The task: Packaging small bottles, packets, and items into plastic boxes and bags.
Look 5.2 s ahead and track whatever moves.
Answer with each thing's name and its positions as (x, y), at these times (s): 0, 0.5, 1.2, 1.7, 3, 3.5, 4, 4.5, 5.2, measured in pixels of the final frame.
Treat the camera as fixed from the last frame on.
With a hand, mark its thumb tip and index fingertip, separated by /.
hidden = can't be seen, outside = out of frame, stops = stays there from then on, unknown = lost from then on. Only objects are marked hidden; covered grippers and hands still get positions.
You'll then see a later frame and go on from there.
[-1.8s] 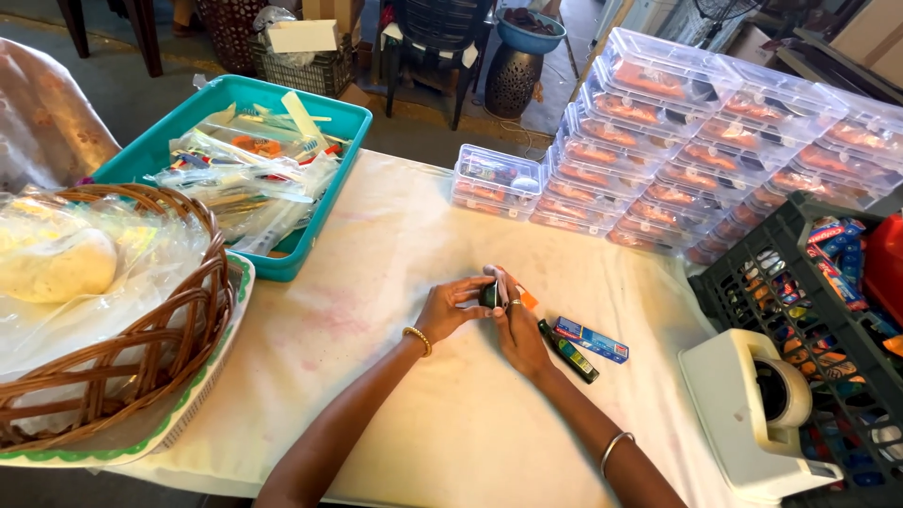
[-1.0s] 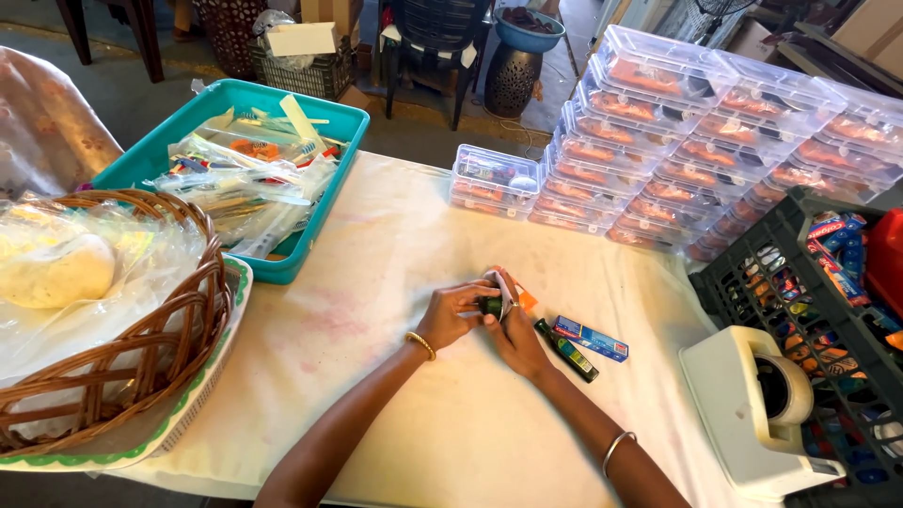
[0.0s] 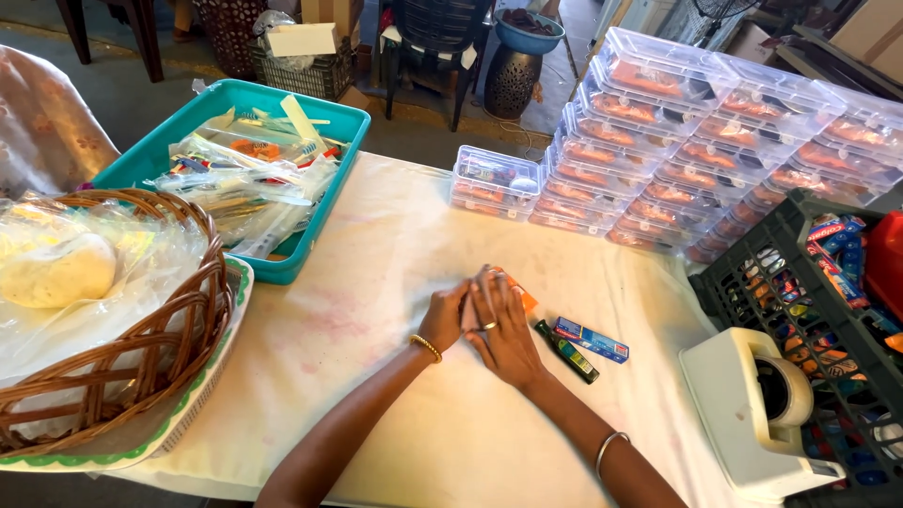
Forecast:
small round dark jar with shiny lid: (495, 298) (503, 296) (462, 270) (438, 255) (379, 244) stops
small orange packet: (522, 295) (522, 295) (522, 295) (522, 295) hidden (475, 295) (466, 290) (472, 304) hidden
pinkish-brown wiping cloth: (471, 313) (513, 294) (518, 288) (493, 302) (488, 296) (504, 280) (503, 276) (493, 287) (482, 301)
left hand: (477, 301)/(478, 280) (486, 308)/(505, 289) (503, 325)/(518, 289) (442, 277)/(447, 247) (470, 275)/(496, 282) (463, 269)/(498, 268) (447, 259)/(495, 274) (456, 266)/(499, 283) (450, 267)/(494, 277)
right hand: (464, 332)/(477, 284) (498, 308)/(497, 278) (529, 302)/(507, 293) (507, 308)/(508, 317) (474, 319)/(499, 271) (480, 317)/(515, 263) (476, 317)/(508, 264) (493, 306)/(491, 271) (493, 311)/(493, 273)

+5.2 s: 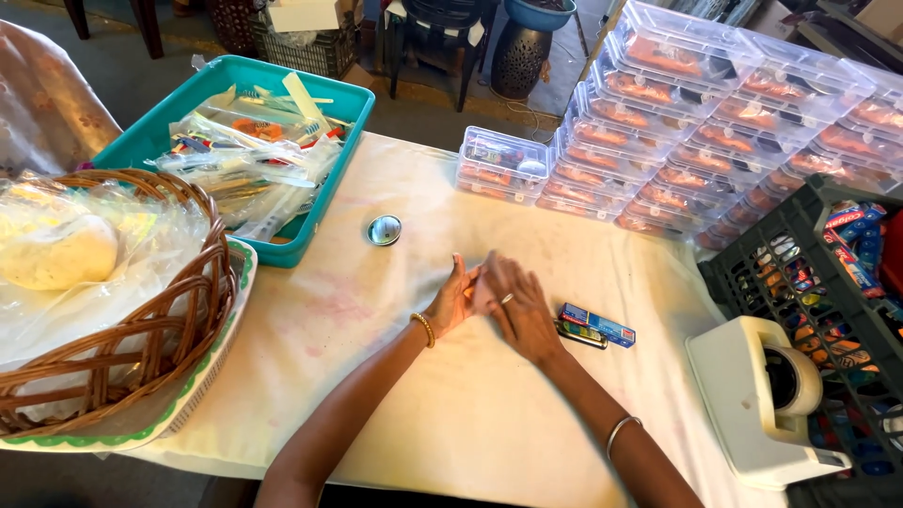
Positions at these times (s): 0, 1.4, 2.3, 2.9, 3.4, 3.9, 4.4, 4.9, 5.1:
small orange packet: hidden hidden (488, 254) (487, 309) (492, 311) (482, 319) (485, 322) (488, 321) (480, 287)
pinkish-brown wiping cloth: (485, 288) (495, 274) (482, 281) (487, 284) (503, 273) (491, 285) (497, 281) (495, 283) (482, 279)
left hand: (454, 253)/(498, 263) (486, 274)/(502, 280) (444, 244)/(492, 254) (455, 248)/(499, 265) (466, 255)/(500, 267) (485, 280)/(497, 285) (496, 313)/(501, 298) (497, 310)/(501, 297) (467, 275)/(484, 255)
right hand: (497, 298)/(498, 260) (486, 301)/(497, 259) (493, 301)/(490, 266) (500, 293)/(501, 259) (508, 287)/(515, 255) (487, 302)/(498, 261) (509, 288)/(507, 276) (507, 289)/(500, 267) (490, 301)/(484, 272)

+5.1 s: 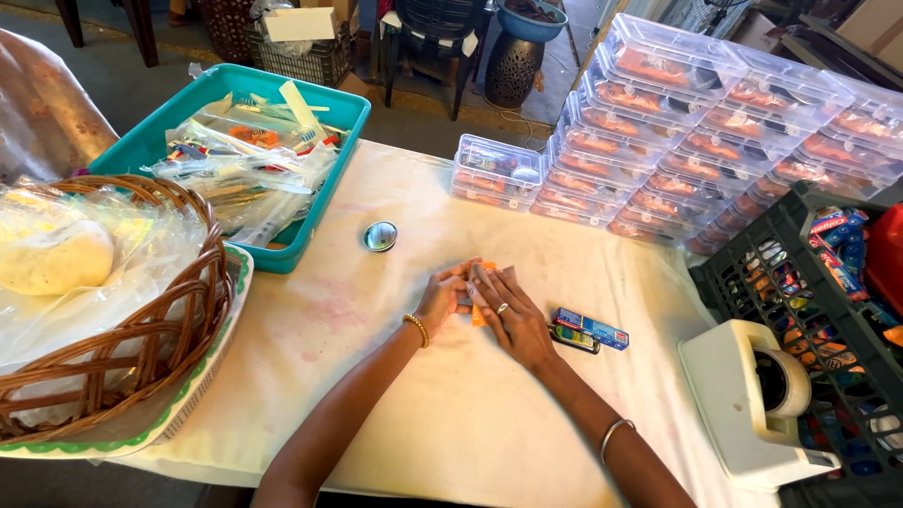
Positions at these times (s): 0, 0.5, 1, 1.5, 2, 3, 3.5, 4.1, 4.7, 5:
small orange packet: (477, 292) (482, 330) (475, 303) (468, 276) (489, 288) (473, 281) (469, 283) (465, 285) (469, 274) (463, 289)
pinkish-brown wiping cloth: (478, 284) (483, 300) (478, 302) (468, 301) (516, 290) (500, 286) (477, 299) (485, 294) (464, 325) (476, 295)
left hand: (464, 280)/(480, 261) (462, 265)/(490, 287) (457, 262)/(493, 279) (463, 268)/(470, 257) (491, 297)/(484, 287) (469, 272)/(480, 265) (474, 282)/(485, 286) (465, 267)/(477, 275) (455, 261)/(463, 260) (454, 260)/(459, 289)
right hand: (487, 305)/(480, 276) (495, 301)/(492, 268) (485, 309)/(486, 272) (478, 323)/(459, 303) (525, 281)/(523, 278) (517, 296)/(530, 266) (486, 306)/(482, 271) (495, 296)/(498, 273) (480, 322)/(471, 298) (494, 301)/(495, 270)

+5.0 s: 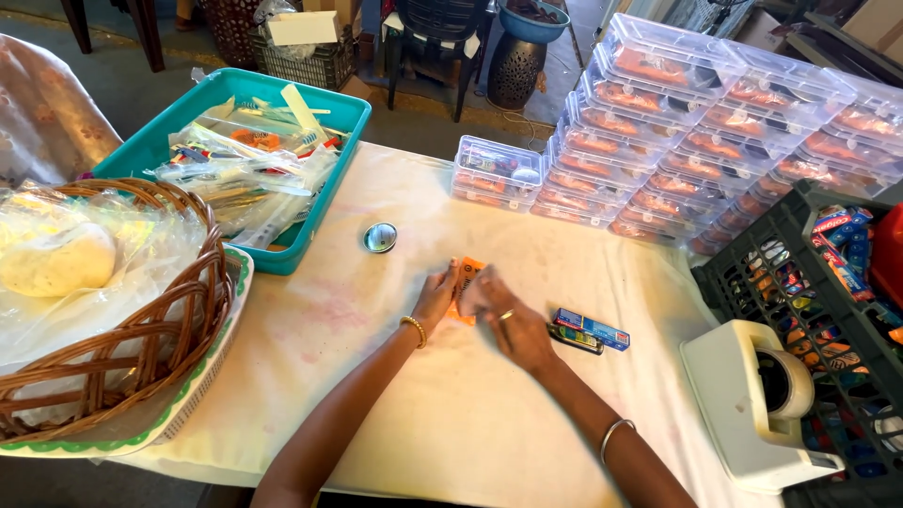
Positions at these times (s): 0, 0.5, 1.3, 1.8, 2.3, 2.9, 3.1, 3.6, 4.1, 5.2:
small orange packet: (464, 289) (478, 330) (505, 305) (491, 272) (466, 291) (489, 313) (485, 309) (476, 299) (467, 290) (413, 237)
pinkish-brown wiping cloth: (477, 295) (475, 294) (494, 286) (476, 323) (488, 296) (508, 296) (479, 302) (499, 302) (506, 298) (549, 311)
small blue toothpaste box: (593, 329) (593, 329) (593, 329) (593, 329) (593, 329) (593, 329) (593, 329) (593, 329) (593, 329) (613, 302)
left hand: (455, 261)/(461, 290) (444, 256)/(484, 272) (474, 271)/(461, 254) (487, 286)/(495, 275) (488, 283)/(498, 278) (494, 297)/(501, 302) (474, 278)/(475, 294) (506, 314)/(504, 311) (478, 288)/(482, 283) (475, 304)/(478, 290)
right hand: (495, 302)/(496, 270) (486, 307)/(470, 285) (486, 305)/(485, 277) (471, 336)/(480, 298) (504, 297)/(502, 265) (516, 290)/(506, 292) (492, 306)/(487, 277) (499, 304)/(502, 292) (517, 289)/(519, 293) (554, 337)/(547, 304)

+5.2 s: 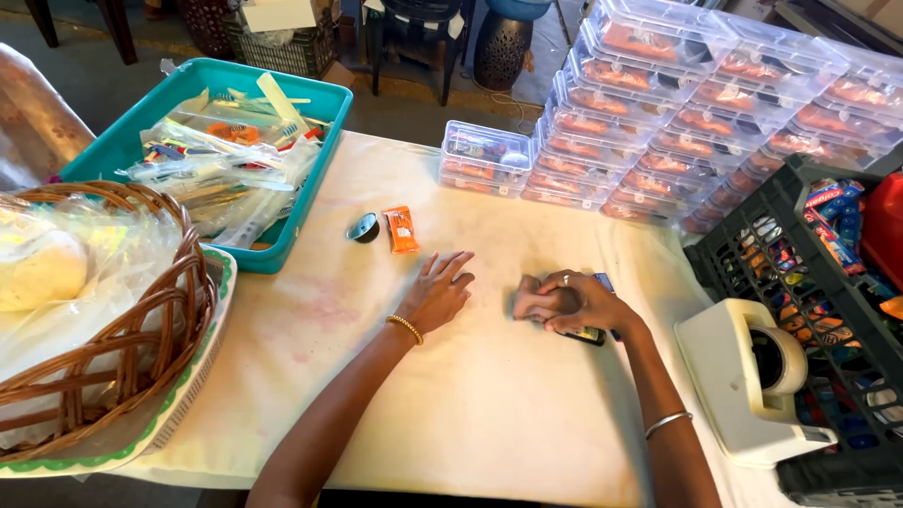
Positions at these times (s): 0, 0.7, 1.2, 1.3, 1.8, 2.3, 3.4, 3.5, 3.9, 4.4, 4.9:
small dark green bottle: (581, 333) (507, 283) (491, 292) (492, 289) (487, 290) (489, 294) (456, 253) (461, 250) (474, 252) (479, 277) (459, 249)
pinkish-brown wiping cloth: (542, 301) (547, 265) (518, 284) (521, 285) (512, 289) (511, 294) (499, 248) (461, 256) (484, 257) (494, 265) (452, 263)
small blue toothpaste box: (605, 289) (608, 310) stops
left hand: (467, 296)/(470, 281) (500, 316)/(495, 265) (484, 296)/(489, 283) (489, 297)/(496, 279) (487, 297)/(488, 272) (488, 298)/(484, 281) (443, 258)/(454, 245) (454, 266)/(459, 247) (474, 285)/(468, 246) (469, 301)/(469, 269) (451, 267)/(431, 244)
right hand: (547, 327)/(539, 294) (544, 262)/(550, 252) (518, 277)/(515, 284) (524, 273)/(517, 284) (512, 283)/(520, 275) (506, 293)/(516, 280) (519, 249)/(514, 231) (463, 259)/(474, 226) (498, 246)/(473, 233) (502, 252)/(488, 247) (459, 251)/(445, 254)

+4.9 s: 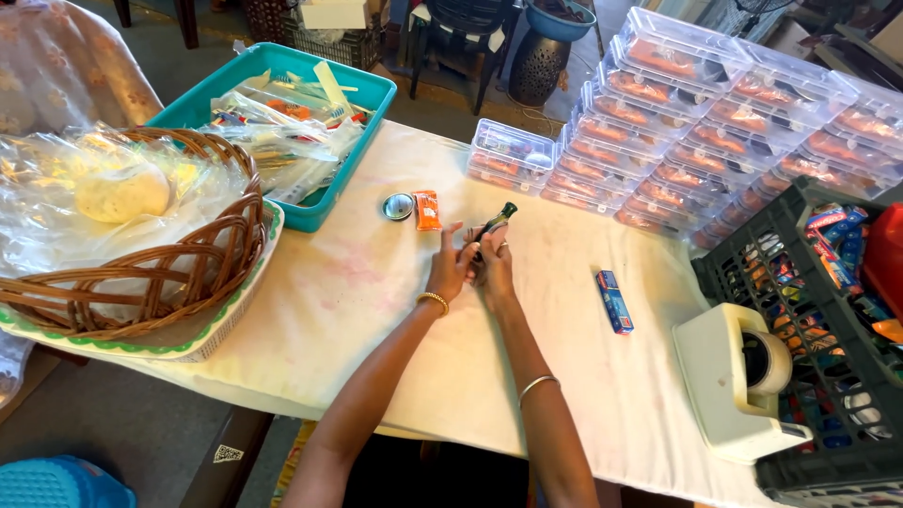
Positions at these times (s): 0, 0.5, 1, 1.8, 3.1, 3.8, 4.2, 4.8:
small dark green bottle: (491, 227) (497, 239) (459, 227) (454, 245) (477, 253) (486, 249) (480, 250) (475, 251)
pinkish-brown wiping cloth: (481, 243) (492, 242) (474, 244) (467, 255) (478, 263) (491, 259) (485, 260) (480, 260)
left hand: (479, 247)/(463, 225) (478, 248)/(472, 237) (454, 224)/(447, 203) (446, 224)/(440, 242) (475, 240)/(465, 264) (475, 247)/(486, 231) (476, 241)/(470, 240) (474, 241)/(459, 252)
right hand: (489, 232)/(475, 235) (498, 231)/(470, 238) (473, 253)/(484, 231) (478, 262)/(481, 242) (485, 268)/(483, 242) (490, 261)/(495, 241) (487, 262)/(491, 244) (476, 261)/(482, 241)

